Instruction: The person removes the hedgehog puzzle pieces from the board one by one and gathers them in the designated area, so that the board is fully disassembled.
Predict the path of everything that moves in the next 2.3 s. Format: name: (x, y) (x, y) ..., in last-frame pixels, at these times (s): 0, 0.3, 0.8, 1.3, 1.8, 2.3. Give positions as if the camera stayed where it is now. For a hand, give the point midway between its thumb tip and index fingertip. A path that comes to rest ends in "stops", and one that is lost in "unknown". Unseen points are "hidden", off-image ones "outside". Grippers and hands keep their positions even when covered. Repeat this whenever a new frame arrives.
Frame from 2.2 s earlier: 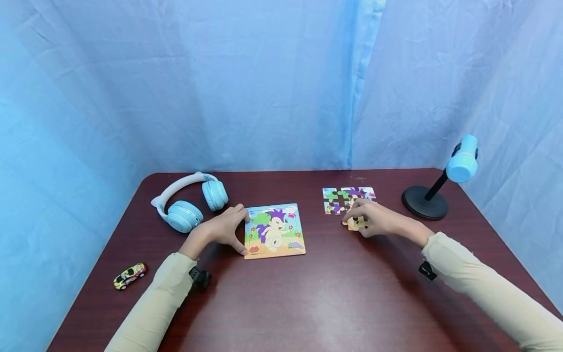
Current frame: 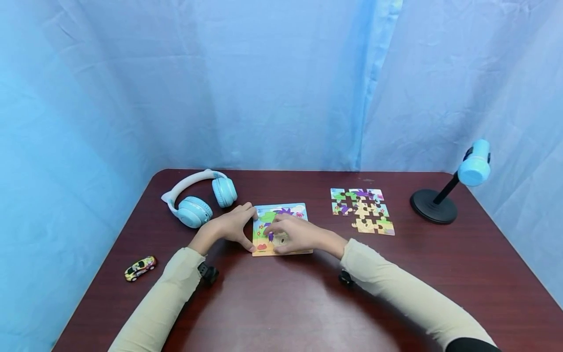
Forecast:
corner puzzle piece with red patch: (264, 246) (264, 246) (264, 245) (265, 245) (268, 241) (287, 235)
right hand: (274, 242) (271, 242) (270, 243) (273, 242) (274, 240) (293, 234)

